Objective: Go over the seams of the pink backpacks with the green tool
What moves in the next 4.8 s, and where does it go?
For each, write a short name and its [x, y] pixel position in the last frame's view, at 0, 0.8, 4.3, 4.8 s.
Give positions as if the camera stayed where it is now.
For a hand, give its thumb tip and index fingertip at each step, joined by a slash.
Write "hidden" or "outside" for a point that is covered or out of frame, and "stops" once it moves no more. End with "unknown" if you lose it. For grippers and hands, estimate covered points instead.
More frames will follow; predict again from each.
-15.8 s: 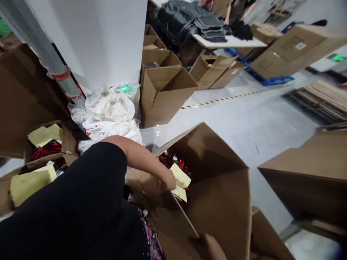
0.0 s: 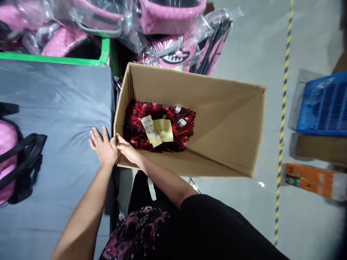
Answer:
open cardboard box of red tags: [185, 120] outside stops
left hand: [114, 138]/[104, 127] outside unknown
right hand: [115, 147]/[115, 133] [140, 223]/[137, 219] unknown

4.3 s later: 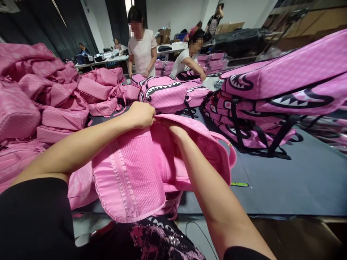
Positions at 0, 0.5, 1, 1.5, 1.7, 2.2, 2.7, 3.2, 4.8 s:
light pink checkered backpack: [160, 159] [159, 159] [153, 161] [148, 153] [148, 153] [148, 152] [148, 151] [148, 155] [149, 152]

